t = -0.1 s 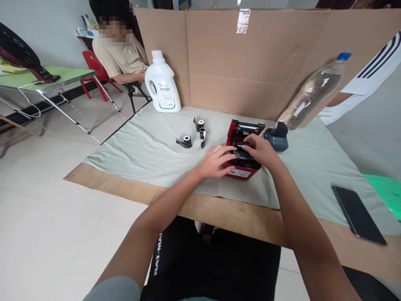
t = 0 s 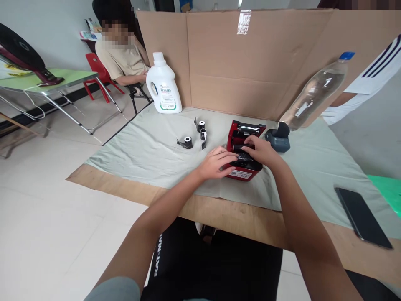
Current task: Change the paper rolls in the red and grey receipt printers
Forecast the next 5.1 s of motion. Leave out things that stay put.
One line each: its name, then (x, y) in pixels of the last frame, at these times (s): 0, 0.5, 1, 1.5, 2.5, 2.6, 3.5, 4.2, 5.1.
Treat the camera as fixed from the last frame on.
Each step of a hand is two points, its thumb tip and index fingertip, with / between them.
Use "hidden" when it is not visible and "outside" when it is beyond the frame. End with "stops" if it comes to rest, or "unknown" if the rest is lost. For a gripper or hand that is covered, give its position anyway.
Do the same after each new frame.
red receipt printer: (244, 155) (245, 154) (243, 154) (244, 158) (241, 158) (241, 158) hidden (245, 127) (245, 127)
grey receipt printer: (278, 140) (278, 140) (278, 140) (278, 140) (278, 140) (278, 140) (278, 140) (246, 163) (242, 171)
left hand: (234, 167)/(236, 161) (236, 169)/(242, 165) (238, 171)/(247, 168) (235, 163)/(250, 158) (227, 150)/(229, 141) (227, 150)/(226, 141) unknown
right hand: (243, 147)/(243, 144) (241, 151)/(237, 151) (265, 125)/(260, 125) (248, 152)/(240, 143) (250, 151)/(248, 145) (252, 159)/(252, 148) (253, 139)/(264, 126) (238, 174)/(261, 156) (231, 180)/(254, 162)

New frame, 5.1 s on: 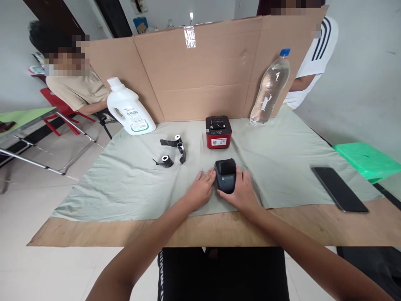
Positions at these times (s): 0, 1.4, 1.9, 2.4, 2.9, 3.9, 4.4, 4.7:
left hand: (210, 186)/(217, 172) (217, 177)/(218, 165) (219, 183)/(226, 171) (217, 185)/(219, 164) (217, 185)/(223, 168) (210, 179)/(215, 163) (204, 174)/(205, 159) (204, 174)/(205, 158)
right hand: (217, 188)/(234, 164) (224, 181)/(234, 165) (236, 158)/(226, 150) (233, 169)/(225, 158) (233, 158)/(227, 155) (231, 165)/(228, 163) stops

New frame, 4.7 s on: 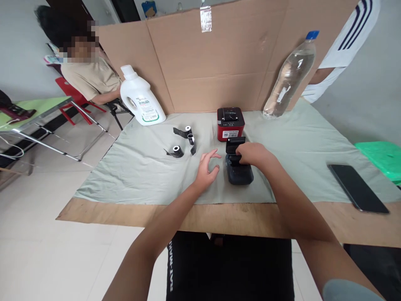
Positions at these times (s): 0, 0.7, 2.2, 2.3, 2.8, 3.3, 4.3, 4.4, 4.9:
black paper roll: (191, 139) (191, 139) (191, 139) (191, 139) (191, 139) (191, 140) (240, 156) (238, 157) (236, 159)
black paper roll: (236, 158) (228, 155) (209, 151) (209, 150) (179, 132) (174, 141) stops
left hand: (216, 166)/(217, 150) (219, 161)/(218, 149) (208, 154)/(206, 146) (209, 154)/(206, 148) (218, 163)/(216, 158) (217, 163)/(217, 161) stops
right hand: (245, 160)/(240, 159) (236, 157)/(232, 156) (211, 150)/(208, 146) (211, 149)/(208, 146) (180, 134)/(180, 130) (177, 130)/(179, 127) (240, 156)/(242, 152) (238, 157)/(239, 154) (238, 150)/(238, 151)

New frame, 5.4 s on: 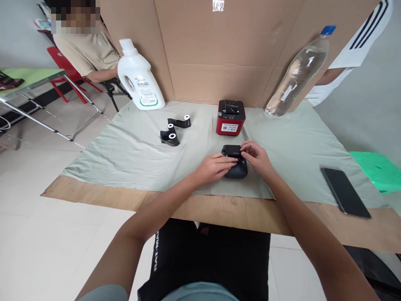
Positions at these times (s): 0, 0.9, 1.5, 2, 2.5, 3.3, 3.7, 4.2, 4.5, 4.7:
red receipt printer: (231, 118) (231, 118) (231, 118) (231, 118) (230, 118) (229, 150) stops
grey receipt printer: (234, 163) (235, 163) (253, 139) (257, 122) (258, 125) stops
left hand: (230, 166)/(238, 165) (217, 163)/(227, 148) (221, 166)/(224, 151) (222, 166)/(226, 154) (230, 120)/(228, 109) unknown
right hand: (241, 151)/(241, 151) (240, 161)/(245, 147) (245, 148)/(258, 137) (249, 129)/(271, 117) (228, 126)/(241, 111) (226, 167)/(244, 146) (227, 168)/(246, 144) (229, 167)/(242, 144) (235, 160)/(244, 137) (243, 143)/(245, 125)

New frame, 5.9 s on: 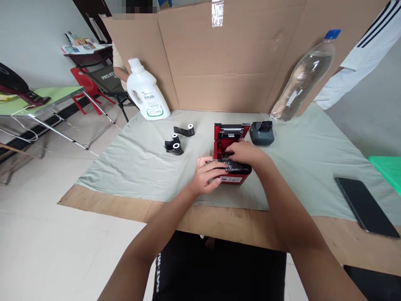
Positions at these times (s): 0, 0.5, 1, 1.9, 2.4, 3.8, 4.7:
black paper roll: (228, 156) (231, 151) (211, 156) (205, 151) (198, 153) (187, 142) (187, 142)
black paper roll: (190, 130) (190, 130) (190, 130) (190, 130) (190, 130) (184, 121) (232, 153)
left hand: (221, 179)/(227, 175) (216, 169)/(220, 170) (206, 158)/(205, 154) (200, 153)/(201, 148) (192, 149)/(197, 144) (199, 153)/(193, 159) (221, 170)/(226, 168)
right hand: (231, 157)/(225, 158) (236, 153)/(230, 152) (213, 159)/(209, 158) (207, 153)/(205, 149) (197, 153)/(193, 152) (188, 126)/(187, 120) (240, 154)/(230, 152)

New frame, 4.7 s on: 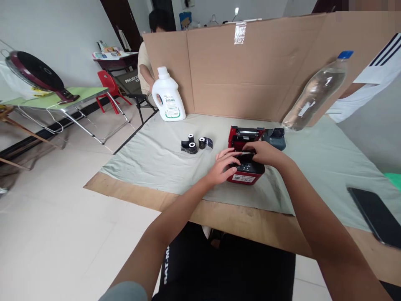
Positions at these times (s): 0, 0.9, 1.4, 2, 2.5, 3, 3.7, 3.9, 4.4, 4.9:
red receipt printer: (246, 158) (244, 160) (244, 162) (244, 161) (244, 161) (244, 162) (244, 130) stops
grey receipt printer: (275, 139) (275, 139) (275, 139) (275, 139) (275, 139) (275, 139) (275, 139) (275, 139) (273, 137) (255, 160)
left hand: (237, 168)/(240, 167) (238, 173)/(243, 165) (233, 167)/(240, 151) (236, 166)/(241, 158) (233, 162)/(238, 152) (231, 162)/(234, 157) (239, 130)/(240, 120) (238, 127)/(239, 119) (232, 145)/(226, 132) (236, 168)/(236, 150)
right hand: (253, 157)/(243, 154) (259, 132)/(258, 139) (255, 160)/(246, 144) (255, 155)/(248, 137) (255, 156)/(249, 139) (256, 155)/(248, 144) (245, 140)/(251, 124) (242, 136)/(247, 123) (265, 145)/(288, 135) (247, 167)/(263, 157)

